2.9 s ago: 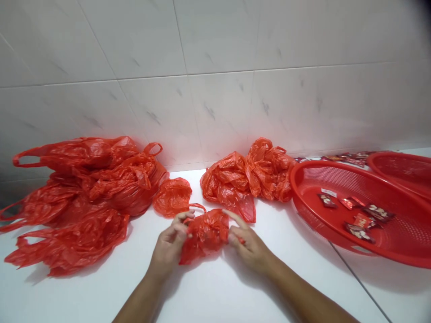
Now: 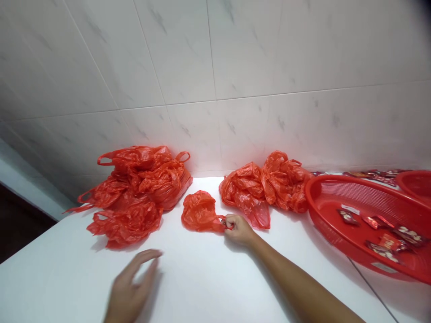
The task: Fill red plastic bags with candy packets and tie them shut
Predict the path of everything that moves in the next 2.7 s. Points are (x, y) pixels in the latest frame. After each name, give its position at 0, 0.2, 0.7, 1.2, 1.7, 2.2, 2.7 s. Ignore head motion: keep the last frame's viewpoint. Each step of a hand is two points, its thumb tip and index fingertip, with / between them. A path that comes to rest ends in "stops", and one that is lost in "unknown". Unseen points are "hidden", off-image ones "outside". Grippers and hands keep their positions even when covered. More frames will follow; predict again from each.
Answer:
red plastic bag: (201, 212) (204, 217) (252, 224) (242, 222) (243, 226) (240, 238) (244, 242)
left hand: (172, 256)/(174, 248) (213, 237)/(224, 230) (234, 233)/(237, 242) (247, 250)/(249, 231) (220, 218)/(216, 206) (234, 243)/(233, 246) (228, 252)/(234, 230)
right hand: (227, 232)/(234, 231) (236, 244)/(245, 243) (285, 229)/(284, 224) (253, 249)/(243, 236) (268, 244)/(264, 243) (258, 255)/(264, 258) (264, 245)/(267, 249)

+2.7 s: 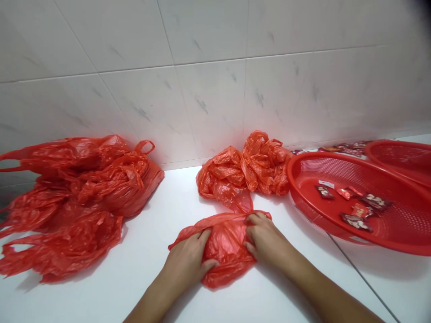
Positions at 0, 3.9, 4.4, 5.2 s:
red plastic bag: (224, 246) (237, 252) stops
handful of candy packets: (356, 206) hidden hidden (301, 211)
left hand: (208, 259)/(213, 230) (207, 272)/(222, 243) (207, 270)/(222, 242) (207, 271)/(221, 239)

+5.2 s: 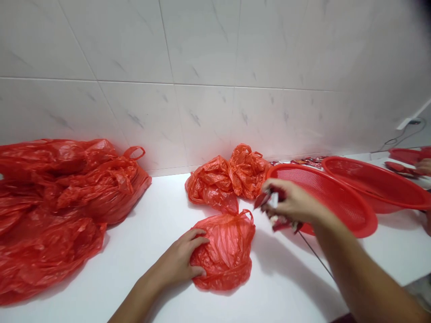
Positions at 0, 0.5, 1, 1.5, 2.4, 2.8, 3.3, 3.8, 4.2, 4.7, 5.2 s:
red plastic bag: (224, 250) (216, 253) (208, 237) (206, 238) (205, 240) (215, 255) (213, 273) (213, 284) (215, 278) (216, 278) (217, 273)
handful of candy packets: (276, 208) (209, 232) (209, 231) (207, 225) (204, 226) hidden hidden hidden hidden hidden hidden
left hand: (197, 272)/(210, 241) (192, 267)/(202, 222) (182, 242)/(188, 221) (163, 222)/(163, 219) (167, 229)/(168, 200) (210, 258)/(204, 214) (196, 233)/(200, 255) (203, 247)/(205, 222) (208, 237)/(200, 218) (214, 246)/(216, 254) (216, 248)/(215, 228)
right hand: (264, 209)/(262, 197) (211, 239)/(207, 225) (231, 207)/(232, 202) (253, 198)/(252, 215) (220, 222)/(236, 186) (223, 216)/(218, 229) (209, 231)/(211, 233) (193, 265)/(197, 255) (209, 224)/(207, 247) (211, 221)/(211, 247) (216, 217)/(214, 241)

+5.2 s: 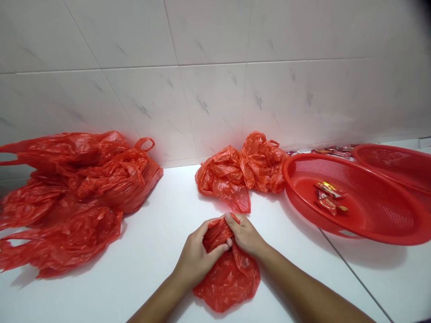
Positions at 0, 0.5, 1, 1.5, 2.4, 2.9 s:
red plastic bag: (227, 269) (222, 269) (223, 264) (214, 225) (209, 227) (220, 237)
left hand: (226, 242)/(224, 221) (208, 223)/(217, 229) (212, 229)/(212, 231) (172, 205)/(168, 209) (189, 206)/(199, 216) (220, 245)/(224, 219)
right hand: (225, 211)/(223, 234) (224, 234)/(214, 240) (219, 237)/(206, 231) (252, 195)/(250, 216) (238, 205)/(240, 224) (222, 229)/(219, 223)

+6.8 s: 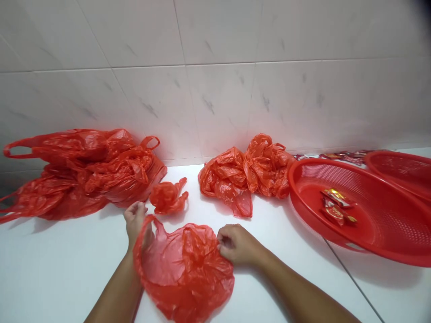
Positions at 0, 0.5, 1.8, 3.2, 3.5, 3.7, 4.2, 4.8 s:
red plastic bag: (187, 271) (207, 240) (201, 236) (228, 247) (230, 247) (232, 246) (226, 252) (205, 267)
handful of candy packets: (337, 205) (337, 205) (337, 205) (337, 205) (335, 206) (335, 206) (330, 187) (219, 234)
left hand: (144, 202)/(139, 204) (206, 228)/(202, 220) (193, 253)/(197, 246) (215, 265)/(224, 228) (210, 263)/(221, 227) (209, 263)/(221, 228) (209, 266)/(222, 228) (207, 271)/(218, 220)
right hand: (223, 248)/(223, 249) (231, 232)/(235, 233) (236, 219)/(249, 229) (250, 247)/(238, 222) unknown

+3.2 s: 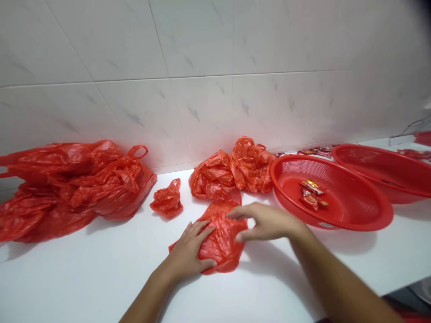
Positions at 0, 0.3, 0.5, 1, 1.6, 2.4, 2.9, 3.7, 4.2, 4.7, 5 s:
red plastic bag: (217, 237) (219, 236) (219, 236) (218, 238) (214, 241) (218, 238) (215, 237) (209, 255) (218, 270) (218, 279) (217, 276)
handful of candy packets: (312, 195) (311, 195) (311, 195) (304, 179) (212, 234) (218, 235) (218, 235) (209, 243) hidden hidden hidden
left hand: (209, 263)/(216, 227) (204, 262)/(213, 227) (203, 262)/(213, 227) (204, 264)/(214, 227) (202, 268)/(209, 220) (202, 266)/(209, 219) (199, 241)/(198, 217) (137, 240)/(148, 218) (208, 260)/(192, 210) (217, 270)/(234, 236) (213, 260)/(226, 228)

